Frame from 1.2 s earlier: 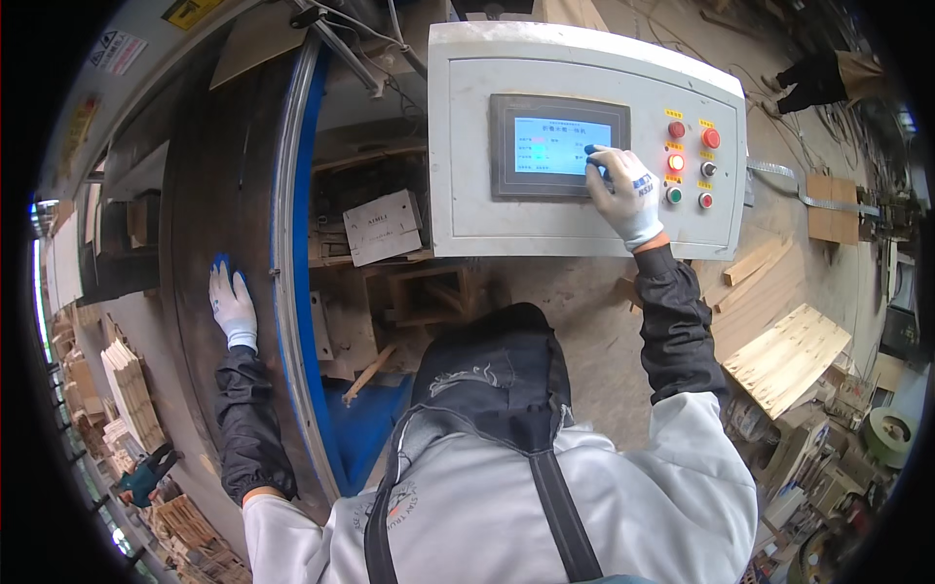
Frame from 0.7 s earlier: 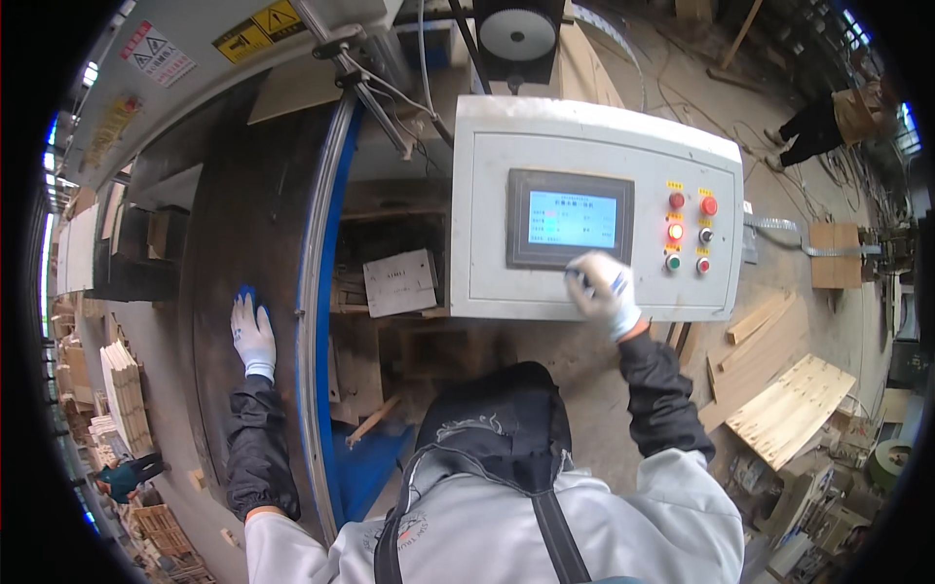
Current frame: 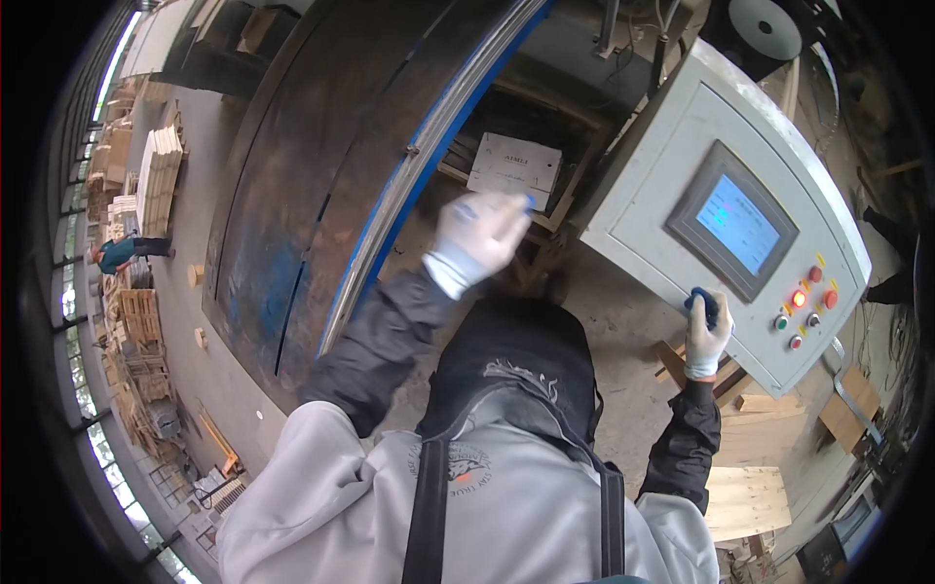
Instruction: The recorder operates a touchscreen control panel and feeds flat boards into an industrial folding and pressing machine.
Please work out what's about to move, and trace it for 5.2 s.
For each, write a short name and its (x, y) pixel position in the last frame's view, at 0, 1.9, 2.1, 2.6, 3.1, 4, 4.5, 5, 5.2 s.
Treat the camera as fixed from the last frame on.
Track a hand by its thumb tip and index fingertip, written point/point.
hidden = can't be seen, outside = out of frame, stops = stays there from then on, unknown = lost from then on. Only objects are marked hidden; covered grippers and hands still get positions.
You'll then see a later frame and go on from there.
slim metal wrench: hidden (520, 117) (608, 200) outside outside outside outside outside outside
left hand: (520, 215)/(520, 196) (524, 122)/(519, 120) (597, 205)/(605, 191) outside unknown
right hand: (700, 296)/(697, 293) (697, 299)/(697, 297) (668, 271)/(667, 259) (699, 232)/(707, 193) (682, 276)/(687, 251) unknown

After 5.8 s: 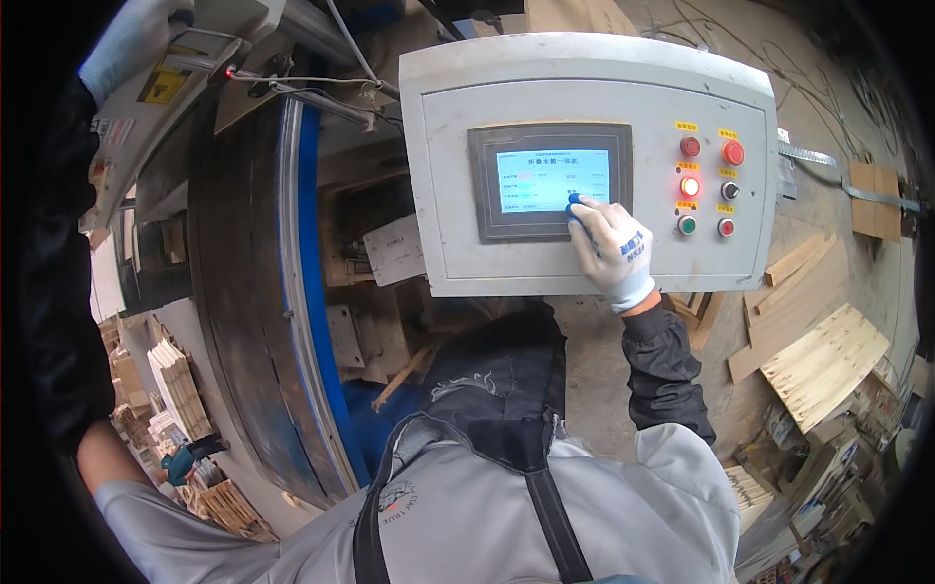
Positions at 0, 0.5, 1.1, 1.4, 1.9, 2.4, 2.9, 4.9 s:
left hand: (169, 28)/(175, 13) (194, 18)/(202, 6) (170, 34)/(173, 27) (162, 45)/(163, 43) (176, 24)/(179, 13) (186, 9)/outside (178, 19)/(191, 4) unknown
right hand: (575, 223)/(577, 211) (581, 206)/(582, 193) (529, 263)/(527, 253) (527, 275)/(525, 265) (541, 281)/(542, 271) (696, 239)/(696, 226) (579, 226)/(579, 213) (544, 231)/(544, 220)

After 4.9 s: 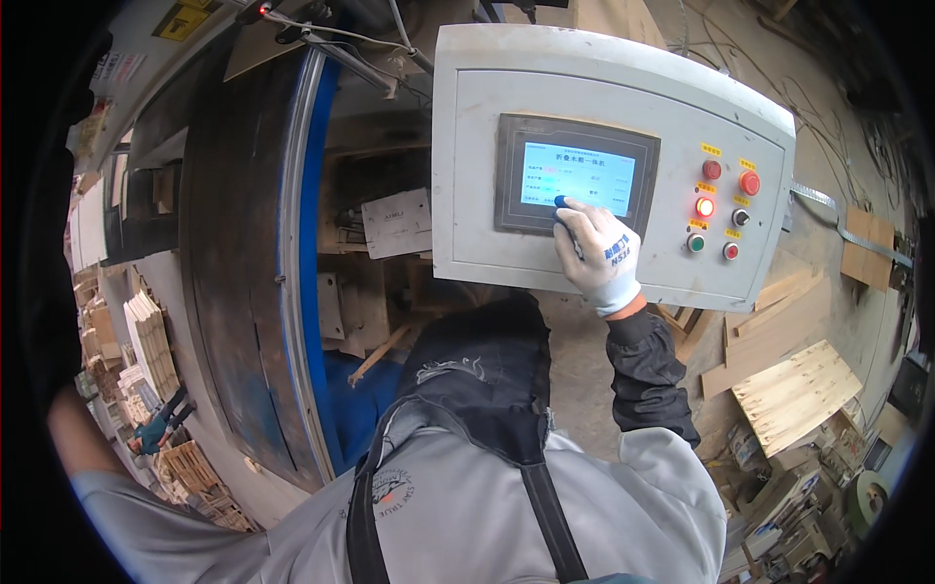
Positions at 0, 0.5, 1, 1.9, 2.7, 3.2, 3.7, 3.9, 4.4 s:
right hand: (562, 227)/(565, 216) (589, 222)/(590, 210) (589, 221)/(589, 211) (560, 207)/(559, 196) (588, 200)/(587, 189) (615, 203)/(615, 191) (618, 206)/(620, 192) (591, 224)/(590, 211) (578, 224)/(580, 210)

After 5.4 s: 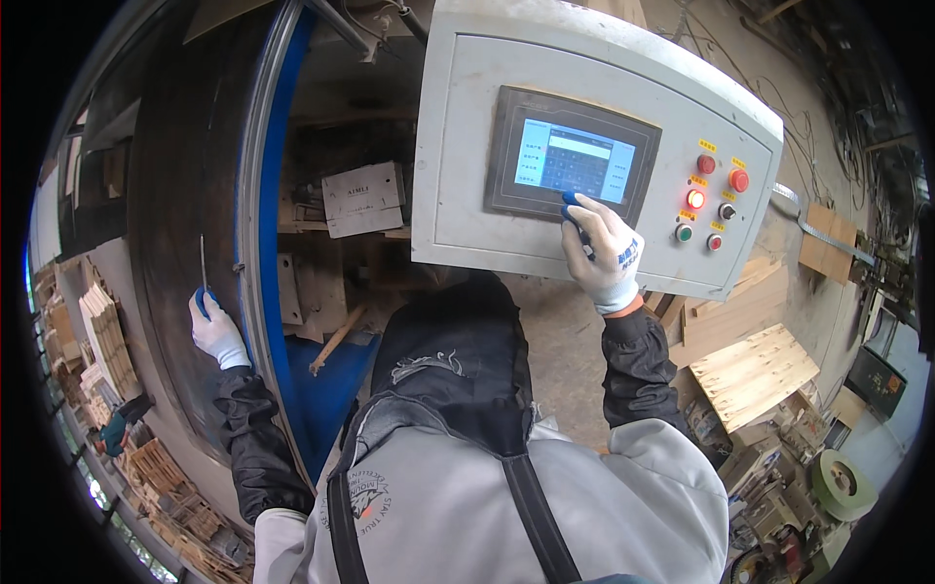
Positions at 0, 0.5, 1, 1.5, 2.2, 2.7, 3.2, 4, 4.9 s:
slim metal wrench: (203, 269) (201, 270) (202, 270) (201, 270) (203, 269) (201, 269) (200, 269) (205, 276) outside
right hand: (571, 224)/(573, 211) (611, 200)/(615, 187) (594, 208)/(596, 195) (576, 196)/(579, 183) (568, 232)/(571, 219) (562, 215)/(564, 202) (590, 227)/(594, 217) (594, 218)/(597, 207) (598, 216)/(599, 205)

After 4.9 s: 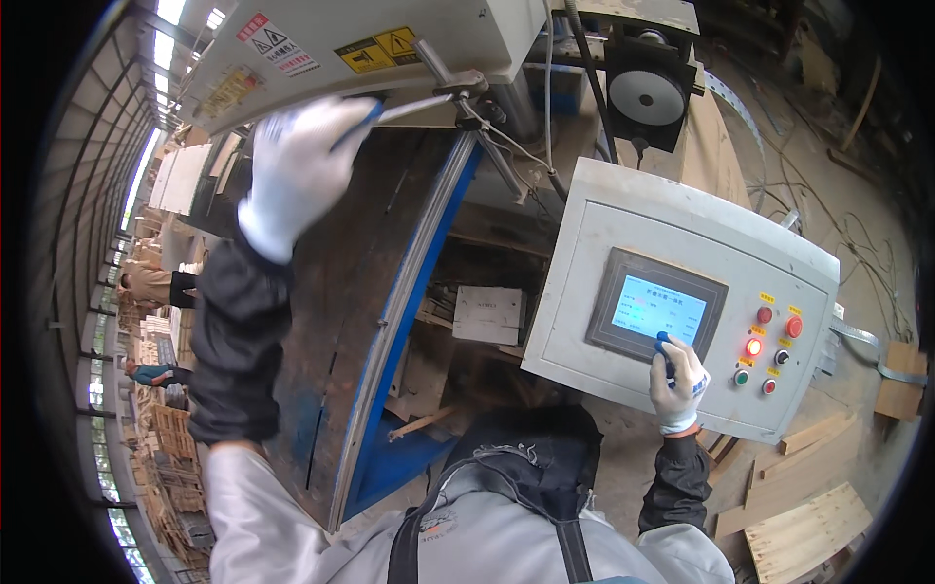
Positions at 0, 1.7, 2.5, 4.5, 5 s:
slim metal wrench: (409, 108) (438, 43) hidden (515, 451) hidden
left hand: (363, 124)/(371, 108) (406, 17)/(417, 11) unknown
right hand: (665, 354)/(666, 344) (670, 343)/(675, 334) (664, 332)/(667, 324) (511, 431)/(503, 442) (487, 296)/(489, 291)

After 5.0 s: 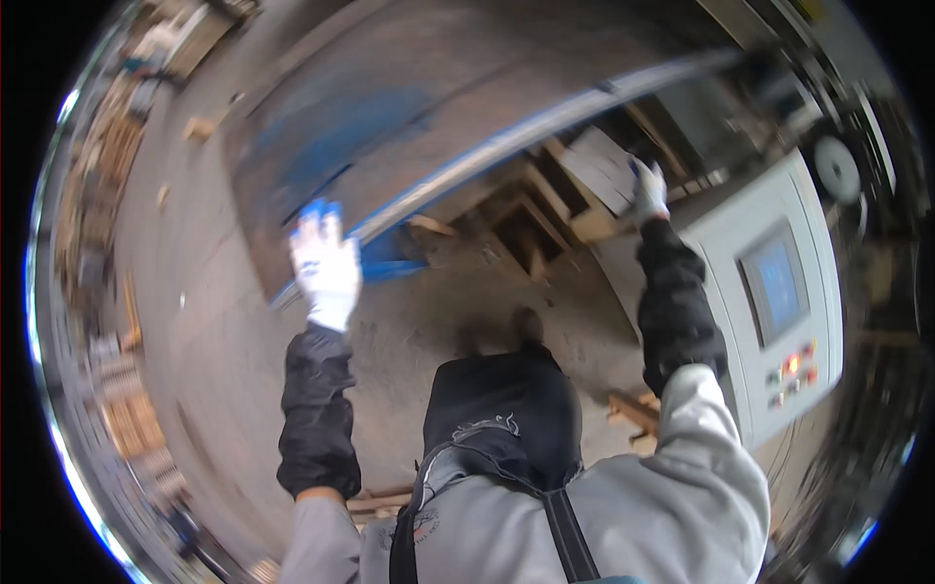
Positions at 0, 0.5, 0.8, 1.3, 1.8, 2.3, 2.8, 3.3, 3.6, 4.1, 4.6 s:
left hand: (353, 237)/(337, 205) (304, 329)/(290, 310) (220, 303)/(213, 297) (195, 244)/(193, 246) (202, 203)/(201, 213) (243, 74)/(240, 80) (326, 10)/(320, 14) outside outside (443, 38)/(449, 36) outside
right hand: (636, 160)/(634, 158) (320, 201)/(302, 174) (310, 206)/(305, 167) (297, 188)/(309, 140) (272, 120)/(296, 97) (265, 127)/(287, 100) (290, 104)/(311, 98) outside outside outside outside

